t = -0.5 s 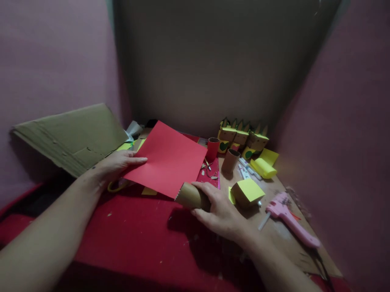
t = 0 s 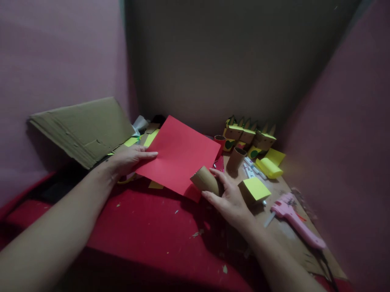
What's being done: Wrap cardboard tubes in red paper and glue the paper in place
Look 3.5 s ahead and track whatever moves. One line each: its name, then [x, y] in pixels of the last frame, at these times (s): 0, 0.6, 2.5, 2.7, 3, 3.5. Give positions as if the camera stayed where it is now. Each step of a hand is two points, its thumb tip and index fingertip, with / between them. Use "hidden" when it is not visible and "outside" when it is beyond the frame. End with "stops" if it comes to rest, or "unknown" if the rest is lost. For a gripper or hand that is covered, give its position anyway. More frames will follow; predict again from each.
large red paper sheet: [179, 157] [182, 147] [181, 153] [180, 162] [180, 175] [180, 189]
brown cardboard tube: [207, 182] [220, 171] [221, 171] [219, 169] [200, 188] [182, 228]
left hand: [161, 156]/[164, 154] [163, 152]/[166, 148] [164, 165]/[163, 164] unknown
right hand: [204, 191]/[207, 170] [217, 170]/[219, 166] [217, 171]/[222, 162] [216, 177]/[220, 161] [204, 197]/[199, 178] [197, 229]/[177, 216]

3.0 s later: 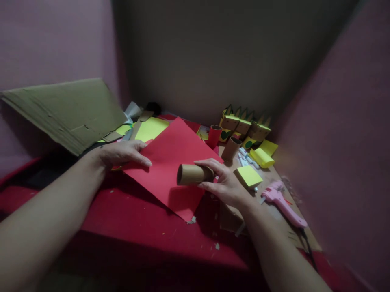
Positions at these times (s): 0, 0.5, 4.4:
large red paper sheet: [174, 164] [174, 177] [175, 177]
brown cardboard tube: [195, 174] [177, 212] [156, 154]
left hand: [152, 164]/[158, 164] [157, 171]/[163, 169] [159, 162]/[159, 149]
right hand: [198, 183]/[194, 165] [191, 212]/[171, 201] [206, 201]/[197, 189]

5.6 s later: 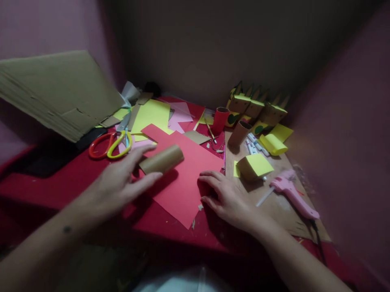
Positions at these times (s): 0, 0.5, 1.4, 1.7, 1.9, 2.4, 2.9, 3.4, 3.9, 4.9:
large red paper sheet: [180, 175] [180, 175] [180, 175] [180, 175] [180, 175] [180, 175] [180, 175] [165, 152] [170, 159] [175, 162]
brown cardboard tube: [162, 161] [191, 195] [195, 202] [196, 203] [195, 202] [191, 204] [193, 189] [212, 163] [194, 176] [195, 186]
left hand: [157, 166]/[157, 148] [192, 213]/[190, 185] [194, 223]/[186, 204] [196, 224]/[186, 203] [195, 230]/[184, 197] [143, 178]/[144, 161] [152, 166]/[147, 147] [143, 150]/[141, 157] [145, 158]/[143, 165] [188, 194]/[189, 177]
right hand: [206, 195]/[197, 183] [218, 187]/[203, 168] [224, 182]/[215, 168] [217, 195]/[207, 171] [214, 197]/[204, 175] [212, 198]/[209, 197] [211, 194]/[211, 196] [221, 176]/[226, 176] [207, 184]/[212, 186] [220, 181]/[217, 177]

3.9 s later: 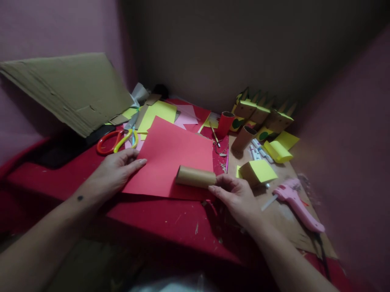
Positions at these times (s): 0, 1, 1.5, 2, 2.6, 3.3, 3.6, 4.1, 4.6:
large red paper sheet: [174, 159] [178, 162] [178, 162] [178, 162] [179, 161] [178, 162] [181, 162] [180, 161] [183, 163]
brown cardboard tube: [196, 178] [196, 188] [200, 188] [193, 185] [191, 181] [197, 185] stops
left hand: [150, 156]/[147, 163] [189, 195]/[191, 178] [191, 197]/[193, 177] [191, 192]/[189, 172] [187, 192]/[188, 171] [195, 196]/[193, 178] [197, 195]/[194, 177] [195, 192]/[191, 173] [180, 185]/[176, 170]
right hand: [208, 187]/[213, 189] [222, 185]/[219, 180] [224, 184]/[222, 180] [225, 183]/[225, 183] [214, 183]/[212, 185] [219, 172]/[218, 177] [215, 184]/[220, 181] [210, 187]/[214, 184] [210, 188]/[213, 183]

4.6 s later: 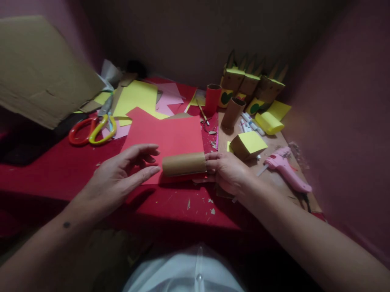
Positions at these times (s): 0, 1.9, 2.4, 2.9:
large red paper sheet: [166, 144] [148, 109] [160, 117] [171, 116]
brown cardboard tube: [184, 165] [195, 174] [202, 184] [206, 174]
right hand: [199, 166]/[200, 161] [197, 176]/[203, 159] [199, 167]/[202, 157] [202, 162]/[196, 152]

